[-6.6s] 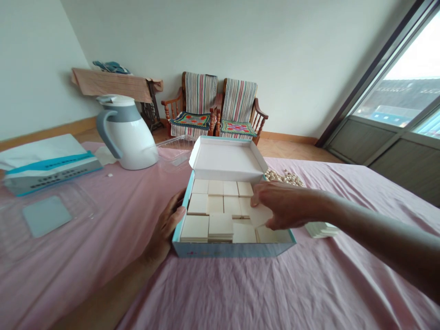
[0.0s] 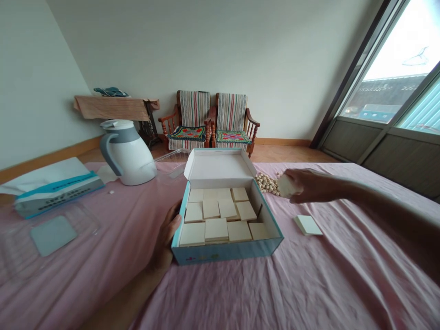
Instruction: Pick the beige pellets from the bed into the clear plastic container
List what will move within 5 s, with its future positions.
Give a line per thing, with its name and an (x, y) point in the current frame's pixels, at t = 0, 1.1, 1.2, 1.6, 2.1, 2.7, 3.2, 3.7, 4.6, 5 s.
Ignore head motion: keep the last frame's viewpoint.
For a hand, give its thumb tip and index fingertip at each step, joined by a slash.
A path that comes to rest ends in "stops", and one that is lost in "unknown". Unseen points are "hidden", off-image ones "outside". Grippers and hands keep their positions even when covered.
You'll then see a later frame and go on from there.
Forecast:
stack of square wooden tiles: (285, 186) (210, 187) (216, 186) (225, 187) (238, 190) stops
right hand: (291, 199)/(289, 189) (209, 201)/(212, 183) (213, 201)/(216, 183) (223, 202)/(225, 184) (239, 202)/(239, 188) (244, 200)/(240, 187) (255, 214)/(250, 198) (253, 215)/(248, 201) (249, 223)/(242, 208) (238, 205)/(234, 207)

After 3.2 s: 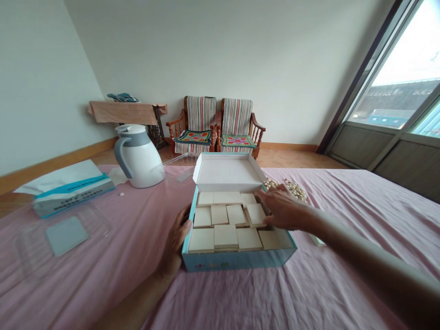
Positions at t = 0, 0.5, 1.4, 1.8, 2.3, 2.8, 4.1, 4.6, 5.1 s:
stack of square wooden tiles: (317, 240) (317, 240) (317, 240) (317, 240) (317, 240) (317, 240) (317, 240) (319, 229) (216, 215)
right hand: (265, 221)/(259, 204) (263, 221)/(257, 207) (259, 230)/(251, 214) (247, 211)/(244, 213) (241, 213)/(239, 216) (231, 211)/(221, 209) (334, 243)/(308, 216) (320, 237)/(312, 224) (216, 228)/(213, 209)

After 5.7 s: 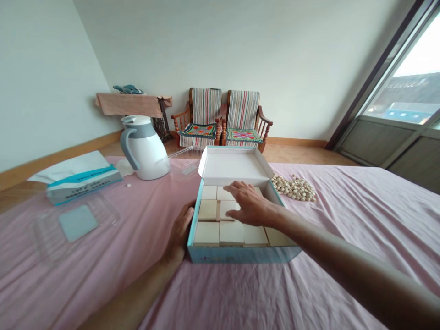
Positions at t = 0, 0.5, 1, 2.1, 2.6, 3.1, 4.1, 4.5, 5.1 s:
light blue cartoon shoebox: (241, 224) (241, 224) (241, 224) (241, 224) (241, 224) (241, 224) (240, 220) (246, 224) (252, 227)
right hand: (229, 213)/(225, 194) (280, 179)/(276, 176) (278, 188)/(274, 182) (264, 205)/(258, 196) (275, 220)/(278, 230) (286, 230)/(275, 238) (278, 154)/(266, 164) (282, 168)/(270, 178) (291, 214)/(271, 210)

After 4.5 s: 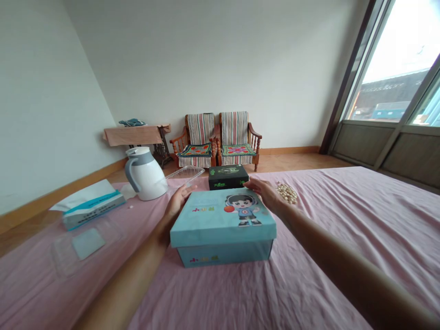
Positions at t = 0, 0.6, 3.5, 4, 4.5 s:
light blue cartoon shoebox: (223, 225) (225, 226) (278, 164) (274, 169) (274, 170)
left hand: (190, 187)/(198, 190) (187, 226)/(197, 225) unknown
right hand: (252, 177)/(246, 186) (257, 213)/(246, 212) (294, 163)/(290, 164) (292, 165)/(288, 170) unknown

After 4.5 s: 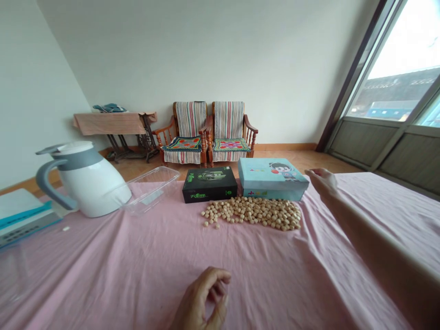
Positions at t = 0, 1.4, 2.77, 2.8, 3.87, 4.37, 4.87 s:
pile of beige pellets: (253, 214) (253, 227) (242, 244) (242, 245) (245, 242) stops
left hand: (228, 292)/(234, 279) (245, 236)/(246, 227) (227, 226)/(230, 216) (227, 224)/(229, 216) (233, 207)/(240, 205) (229, 210)/(239, 209) (220, 209)/(230, 208)

